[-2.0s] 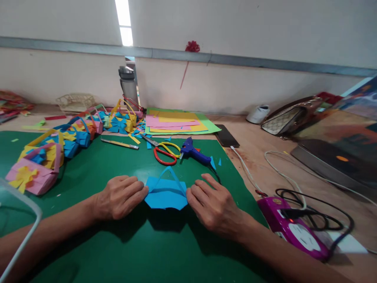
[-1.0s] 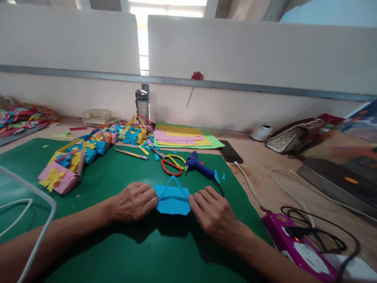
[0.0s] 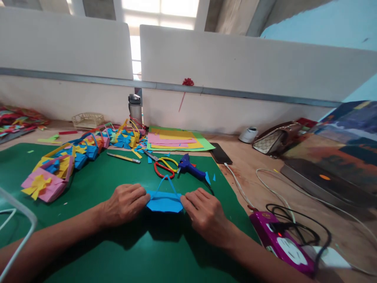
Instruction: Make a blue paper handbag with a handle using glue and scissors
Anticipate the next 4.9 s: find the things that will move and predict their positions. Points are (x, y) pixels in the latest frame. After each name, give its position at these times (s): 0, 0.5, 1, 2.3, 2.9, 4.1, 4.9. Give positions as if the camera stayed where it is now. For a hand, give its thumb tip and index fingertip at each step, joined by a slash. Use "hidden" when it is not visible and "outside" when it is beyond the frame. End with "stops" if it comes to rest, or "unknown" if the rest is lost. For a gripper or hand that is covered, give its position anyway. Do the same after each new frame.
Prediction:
blue paper handbag with handle: (164, 203) (165, 204) (165, 205) (165, 203) (165, 203) (163, 213) (167, 205)
left hand: (145, 200)/(148, 200) (145, 202)/(147, 204) (146, 200)/(149, 202) (144, 199)/(141, 206) (142, 197)/(148, 199) (149, 204)/(149, 209) unknown
right hand: (189, 201)/(182, 202) (188, 200)/(186, 211) (190, 201)/(187, 211) (194, 200)/(191, 212) (199, 185)/(187, 177) (179, 178)/(172, 183) (185, 184)/(187, 194)

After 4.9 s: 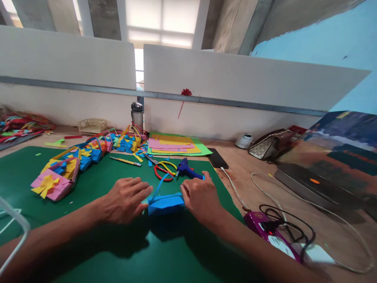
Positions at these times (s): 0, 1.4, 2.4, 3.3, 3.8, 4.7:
blue paper handbag with handle: (166, 204) (165, 209) (171, 209) (166, 192) (165, 194) (168, 201)
right hand: (183, 184)/(184, 194) (181, 190)/(181, 198) (191, 184)/(194, 195) (179, 198)/(177, 194) (175, 197)/(175, 200) (169, 201)/(166, 206)

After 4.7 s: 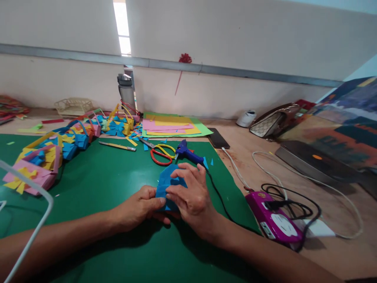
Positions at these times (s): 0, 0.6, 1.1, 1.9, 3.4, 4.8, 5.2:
blue paper handbag with handle: (168, 188) (174, 182) (163, 168) (163, 168) (170, 187) (171, 194) (168, 192)
left hand: (171, 199)/(180, 205) (169, 192)/(175, 193) (158, 180)/(160, 180) (159, 180)/(160, 181) (175, 195)/(176, 198) (169, 181)/(170, 202) (171, 182)/(175, 202)
right hand: (170, 189)/(167, 194) (192, 171)/(191, 179) (195, 163)/(194, 172) (176, 185)/(177, 188) (173, 182)/(171, 182) (179, 183)/(175, 189) (177, 185)/(173, 192)

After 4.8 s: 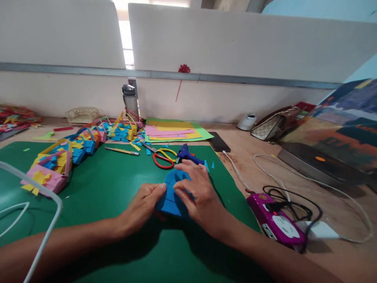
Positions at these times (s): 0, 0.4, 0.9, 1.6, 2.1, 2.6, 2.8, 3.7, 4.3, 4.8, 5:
blue paper handbag with handle: (172, 194) (169, 193) (172, 174) (174, 169) (175, 175) (176, 183) (176, 186) (172, 184) (176, 186) (170, 179) (169, 178)
left hand: (170, 182)/(172, 203) (171, 183)/(176, 202) (159, 167)/(166, 178) (163, 173)/(169, 183) (168, 186)/(173, 191) (166, 191)/(172, 195) (165, 193)/(173, 188) (165, 205)/(176, 183) (166, 191)/(168, 202) (161, 180)/(171, 183) (160, 179)/(168, 184)
right hand: (179, 184)/(176, 190) (177, 186)/(174, 193) (194, 167)/(193, 163) (185, 178)/(180, 172) (185, 182)/(178, 179) (183, 189)/(178, 195) (182, 193)/(175, 194) (181, 199)/(174, 208) (174, 199)/(173, 211) (176, 192)/(174, 192) (176, 195)/(175, 197)

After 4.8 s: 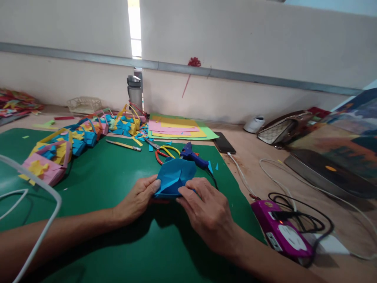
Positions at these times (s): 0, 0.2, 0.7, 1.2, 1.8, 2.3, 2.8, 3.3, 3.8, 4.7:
blue paper handbag with handle: (174, 179) (173, 178) (176, 182) (175, 181) (172, 177) (168, 171) (166, 169) (179, 183) (177, 184) (178, 187)
left hand: (165, 179)/(174, 184) (163, 179)/(171, 184) (163, 186)/(171, 196) (171, 196)/(177, 192) (164, 181)/(165, 177) (159, 174)/(163, 166) (158, 173)/(157, 173) (168, 187)/(172, 189) (169, 193)/(175, 178) (168, 206)/(179, 172)
right hand: (180, 194)/(178, 193) (180, 197)/(178, 199) (184, 197)/(175, 195) (184, 192)/(176, 189) (189, 179)/(191, 167) (189, 174)/(188, 177) (191, 183)/(189, 182) (181, 192)/(177, 191) (180, 190)/(175, 194) (171, 201)/(163, 205)

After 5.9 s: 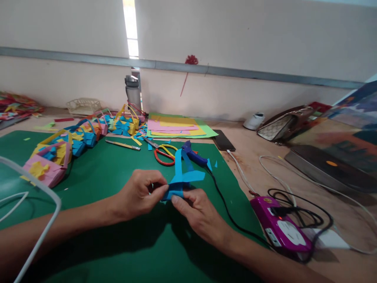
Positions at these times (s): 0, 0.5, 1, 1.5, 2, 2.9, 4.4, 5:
left hand: (167, 185)/(165, 193) (167, 184)/(162, 191) (168, 183)/(168, 185) (169, 197)/(181, 184) (170, 193)/(177, 189) (168, 185)/(168, 186) (173, 197)/(175, 201) (142, 143)/(145, 142)
right hand: (171, 195)/(179, 211) (173, 196)/(171, 210) (173, 196)/(165, 205) (174, 196)/(167, 202) (173, 193)/(161, 193) (174, 193)/(173, 204) (173, 193)/(178, 210) (176, 189)/(179, 202)

